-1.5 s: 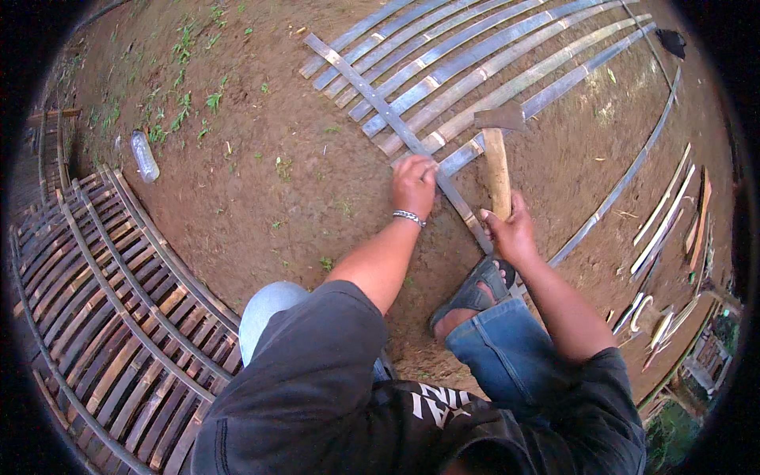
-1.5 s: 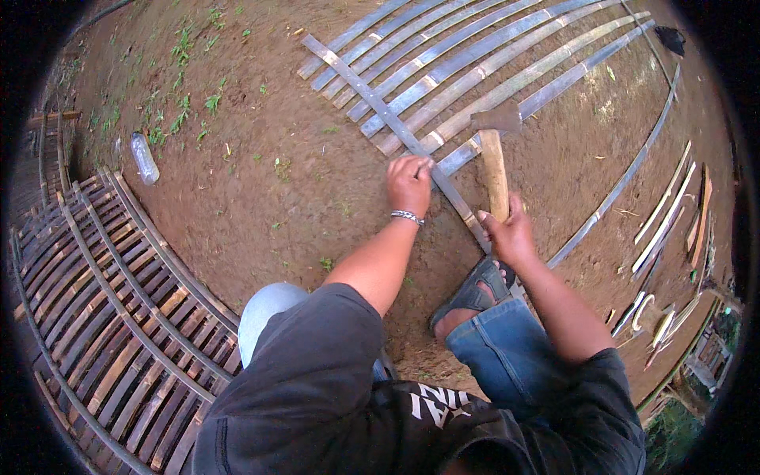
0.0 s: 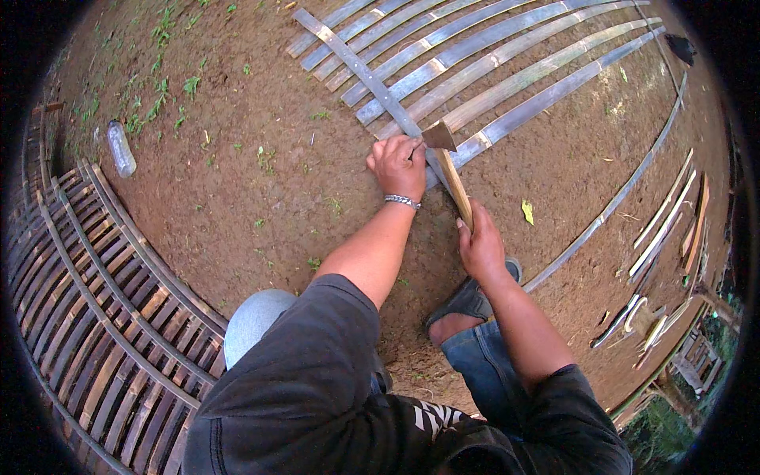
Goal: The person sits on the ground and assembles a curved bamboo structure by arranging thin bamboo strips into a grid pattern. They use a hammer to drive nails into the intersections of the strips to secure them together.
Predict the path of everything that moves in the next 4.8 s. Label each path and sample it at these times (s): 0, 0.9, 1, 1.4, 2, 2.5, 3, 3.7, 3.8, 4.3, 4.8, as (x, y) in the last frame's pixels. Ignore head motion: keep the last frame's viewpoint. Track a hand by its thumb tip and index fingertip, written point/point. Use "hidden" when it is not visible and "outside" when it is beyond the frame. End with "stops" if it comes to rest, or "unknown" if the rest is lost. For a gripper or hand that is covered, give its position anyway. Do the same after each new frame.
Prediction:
wooden-handled hatchet: (451, 173) (458, 166) (456, 169) (450, 171) (470, 158) (481, 166) (497, 125) (494, 98) (495, 95) (489, 97) (480, 145)
pale greenish bamboo strip: (540, 70) (540, 70) (540, 70) (540, 70) (540, 70) (540, 72) (547, 69) (565, 54) (567, 50) (541, 66) (536, 65)
left hand: (421, 147)/(418, 143) (421, 147)/(418, 144) (422, 146)/(419, 144) (422, 145)/(419, 144) (422, 151)/(414, 141) (409, 165)/(397, 150) (407, 165)/(396, 151) (397, 167)/(389, 154) (397, 167)/(389, 154) (405, 167)/(392, 154) (410, 165)/(393, 149)
right hand: (463, 223)/(471, 198) (469, 220)/(476, 191) (467, 222)/(473, 193) (468, 221)/(473, 192) (473, 215)/(485, 187) (472, 218)/(486, 196) (465, 151)/(475, 146) (463, 116)/(477, 111) (464, 115)/(477, 110) (464, 132)/(474, 121) (466, 192)/(475, 172)

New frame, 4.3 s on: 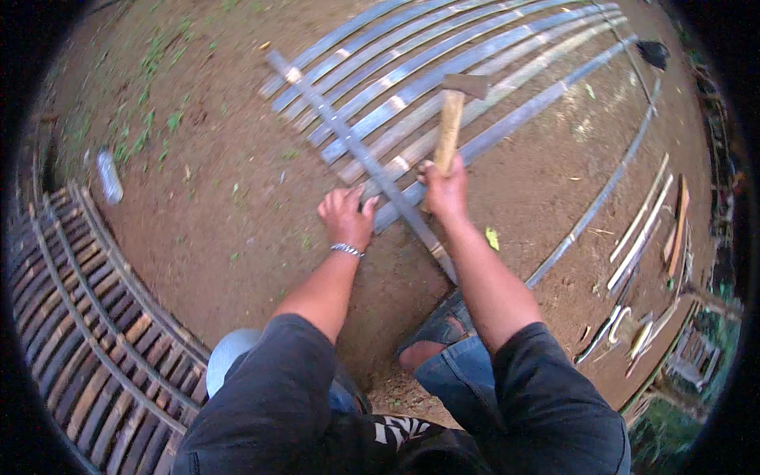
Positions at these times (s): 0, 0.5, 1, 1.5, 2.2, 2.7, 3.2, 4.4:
wooden-handled hatchet: (449, 128) (441, 176) (427, 181) (422, 193) (413, 207) (421, 203) (413, 207) (419, 203)
left hand: (371, 203)/(358, 190) (374, 200)/(358, 185) (374, 199)/(354, 186) (390, 196)/(352, 158) unknown
right hand: (425, 164)/(435, 153) (429, 223)/(438, 203) (417, 231)/(426, 211) (426, 242)/(436, 220) (428, 248)/(433, 222) (430, 246)/(434, 220) (434, 249)/(436, 221) (446, 232)/(445, 207)

